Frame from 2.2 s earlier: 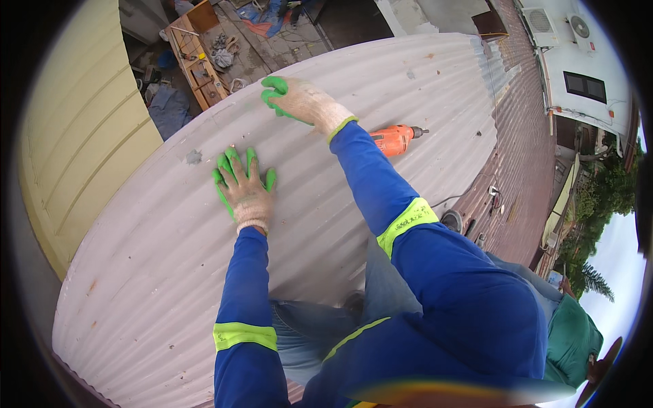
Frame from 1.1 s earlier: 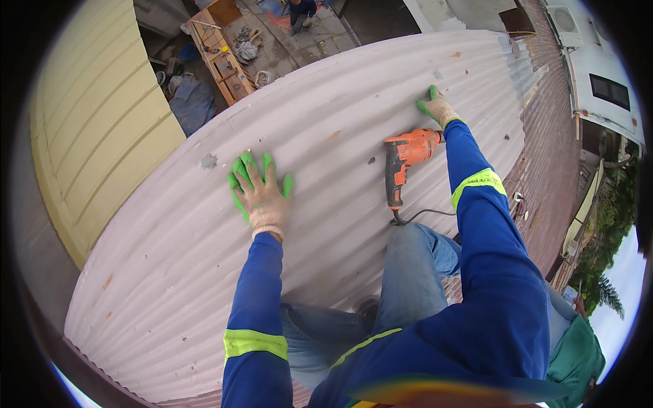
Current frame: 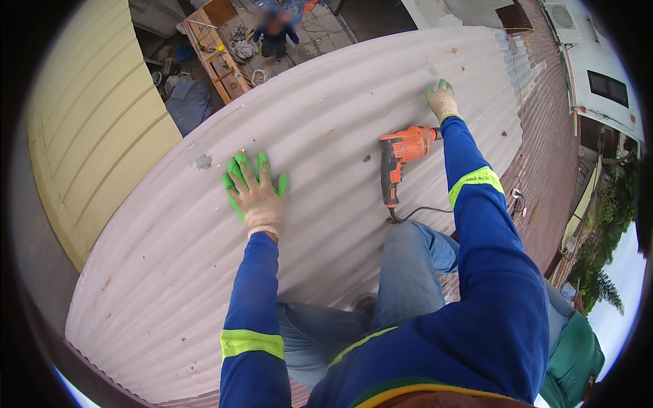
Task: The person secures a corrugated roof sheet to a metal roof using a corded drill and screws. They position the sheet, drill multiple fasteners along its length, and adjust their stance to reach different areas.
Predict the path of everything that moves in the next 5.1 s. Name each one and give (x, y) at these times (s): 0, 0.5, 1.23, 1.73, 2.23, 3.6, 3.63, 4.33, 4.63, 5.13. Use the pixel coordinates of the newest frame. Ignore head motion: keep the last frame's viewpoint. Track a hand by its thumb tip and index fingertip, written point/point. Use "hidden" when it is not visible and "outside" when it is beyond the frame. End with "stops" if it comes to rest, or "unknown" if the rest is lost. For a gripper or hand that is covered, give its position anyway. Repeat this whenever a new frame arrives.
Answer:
right hand: (427, 96)/(440, 84) (418, 103)/(428, 91) (417, 102)/(429, 89) (428, 99)/(433, 83) (385, 96)/(399, 79) unknown

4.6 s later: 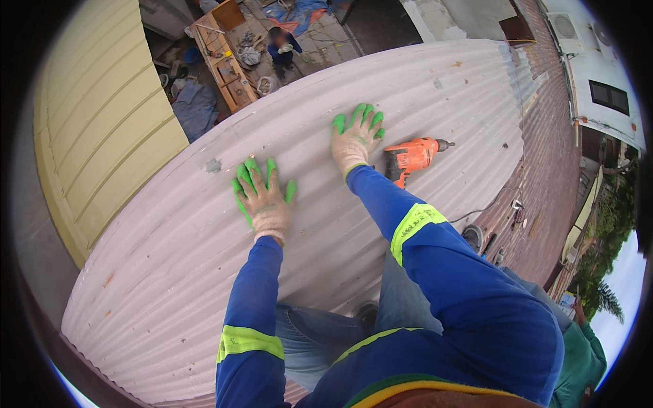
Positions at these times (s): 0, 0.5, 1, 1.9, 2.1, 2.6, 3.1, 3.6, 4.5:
right hand: (341, 118)/(365, 105) (341, 118)/(365, 105) (424, 92)/(446, 81) (426, 108)/(442, 92) stops

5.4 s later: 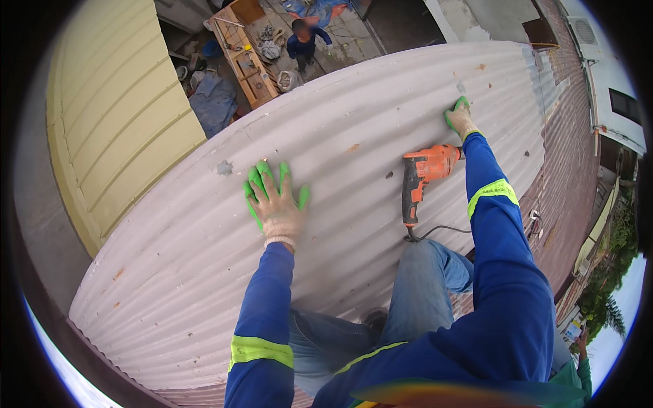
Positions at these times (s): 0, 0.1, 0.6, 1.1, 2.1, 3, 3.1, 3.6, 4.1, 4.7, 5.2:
orange corded drill: (426, 166) (426, 166) (426, 166) (426, 166) (418, 159) (435, 220) (435, 218) (430, 210) (501, 237) (566, 275) (579, 312)
right hand: (447, 111)/(464, 96) (446, 112)/(463, 96) (447, 112)/(464, 97) (409, 192)/(443, 175) (372, 203)/(398, 194) (435, 271)/(437, 258) (435, 269)/(439, 256) (425, 262)/(427, 248) (518, 259)/(517, 245) (568, 295)/(566, 287) (585, 333)/(584, 316)

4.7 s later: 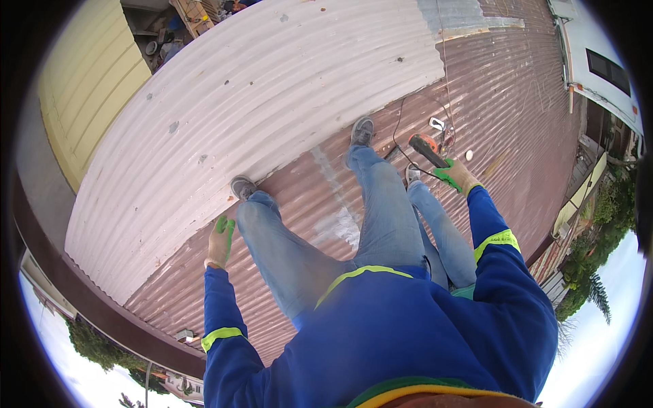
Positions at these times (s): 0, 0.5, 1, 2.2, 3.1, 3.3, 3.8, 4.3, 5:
orange corded drill: (425, 148) (425, 173) (394, 202) (414, 159) (371, 143) stops
left hand: (232, 221)/(224, 215) (324, 193)/(321, 181) (348, 169)/(388, 166) (379, 145)/(390, 142) (354, 133)/(363, 133) stops
right hand: (434, 172)/(439, 167) (456, 211)/(453, 191) (460, 237)/(446, 206) (446, 176)/(429, 147) (394, 151)/(376, 135) (393, 150)/(375, 134) (392, 155)/(375, 137) (390, 160)/(377, 140) (383, 164)/(375, 142)

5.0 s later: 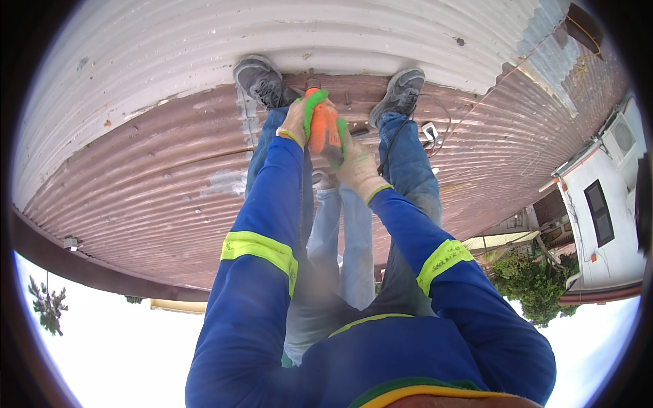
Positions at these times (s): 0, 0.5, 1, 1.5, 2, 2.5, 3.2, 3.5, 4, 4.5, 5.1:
left hand: (325, 93)/(330, 101) (324, 96)/(327, 105) (328, 93)/(331, 104) (328, 94)/(333, 107) (329, 93)/(333, 105) (326, 91)/(325, 97) (304, 240)/(267, 203) (300, 232)/(271, 203) (301, 112)/(281, 108) (329, 97)/(332, 111) (330, 99)/(335, 113)
right hand: (332, 161)/(342, 123) (327, 167)/(345, 125) (332, 168)/(350, 125) (335, 167)/(352, 126) (336, 167)/(353, 125) (336, 160)/(351, 120) (336, 154)/(349, 114) (334, 154)/(349, 112) (339, 161)/(351, 120) (335, 171)/(346, 127) (339, 175)/(348, 130)

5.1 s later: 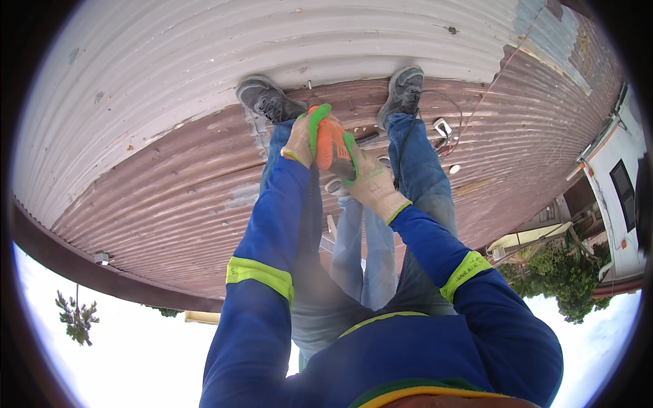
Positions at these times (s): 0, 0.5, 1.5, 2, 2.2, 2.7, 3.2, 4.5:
orange corded drill: (331, 144) (338, 135) (385, 106) (388, 102) (392, 98) (413, 48) (390, 32) (391, 32)
metal roofing screw: (309, 85) hidden hidden hidden hidden hidden (318, 72) (361, 118)
left hand: (326, 107)/(334, 119) (322, 97)/(337, 110) (310, 78)/(312, 75) (320, 80)/(319, 76) (336, 79)/(337, 74) (331, 78)/(335, 74) (318, 83)/(318, 81) (331, 115)/(333, 105)
right hand: (344, 177)/(347, 134) (356, 175)/(359, 132) (391, 148)/(410, 110) (393, 142)/(414, 105) (394, 138)/(417, 104) (427, 73)/(408, 62) (392, 51)/(390, 44) (381, 120)/(378, 99)

